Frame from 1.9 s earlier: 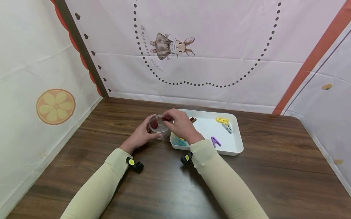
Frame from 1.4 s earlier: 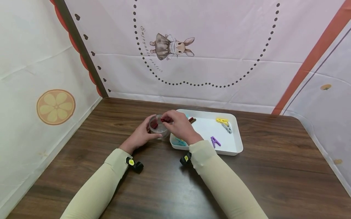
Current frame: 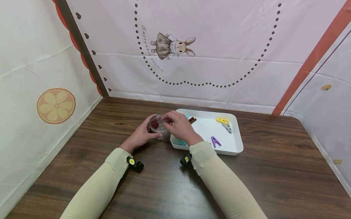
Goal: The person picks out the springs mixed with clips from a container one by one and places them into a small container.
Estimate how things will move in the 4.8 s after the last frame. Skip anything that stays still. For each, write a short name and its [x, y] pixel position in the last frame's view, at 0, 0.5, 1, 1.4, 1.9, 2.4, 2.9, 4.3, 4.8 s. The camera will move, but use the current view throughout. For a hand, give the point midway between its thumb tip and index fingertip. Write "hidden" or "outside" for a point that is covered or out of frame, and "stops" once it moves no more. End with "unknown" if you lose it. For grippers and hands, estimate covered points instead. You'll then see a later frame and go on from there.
right hand: [161, 122] [163, 123] [167, 123] [172, 122] [178, 120] [182, 118] [186, 116] [193, 122] [196, 129]

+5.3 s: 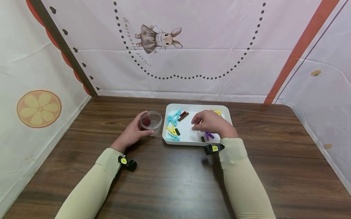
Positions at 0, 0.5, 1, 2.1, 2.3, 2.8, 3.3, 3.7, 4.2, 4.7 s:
dark brown spring: [203, 139] [203, 139] [203, 139] [201, 139] [197, 136] [191, 132] [189, 127] [187, 121] [182, 118] [177, 113]
right hand: [191, 127] [193, 133] [196, 135] [195, 136] [192, 133] [191, 135] [188, 128] [184, 122] [180, 119] [174, 114]

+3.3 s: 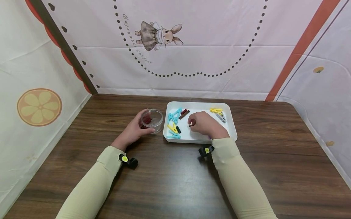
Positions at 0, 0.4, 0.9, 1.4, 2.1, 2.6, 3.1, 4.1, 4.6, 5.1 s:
dark brown spring: [190, 125] [188, 119] [183, 116] [178, 111] [169, 107] [166, 108] [162, 111] [157, 116] hidden hidden
right hand: [189, 127] [185, 120] [181, 117] [175, 112] [164, 108] [161, 109] [157, 112] [153, 117] [154, 117] [157, 115]

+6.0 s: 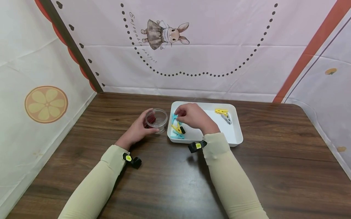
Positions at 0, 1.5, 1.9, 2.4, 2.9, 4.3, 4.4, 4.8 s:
dark brown spring: [183, 130] [183, 131] [182, 128] [182, 127] [182, 121] [179, 112] stops
right hand: [174, 117] [179, 128] [180, 130] [181, 128] [180, 123] [175, 114] [174, 114] [172, 113]

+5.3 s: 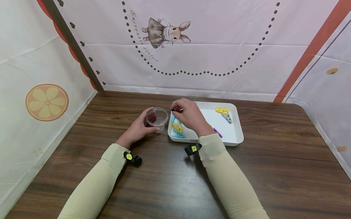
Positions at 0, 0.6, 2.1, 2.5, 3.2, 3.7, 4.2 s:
dark brown spring: [175, 110] [172, 111] [167, 115] [166, 115] [158, 121] hidden hidden
right hand: [170, 111] [166, 112] [161, 116] stops

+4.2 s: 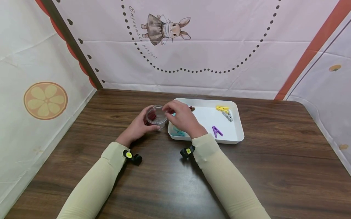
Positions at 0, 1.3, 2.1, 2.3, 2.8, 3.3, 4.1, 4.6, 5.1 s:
right hand: [162, 112] [172, 105] [178, 103] [180, 103] [184, 103] [186, 103] [185, 113] [185, 115] [187, 115]

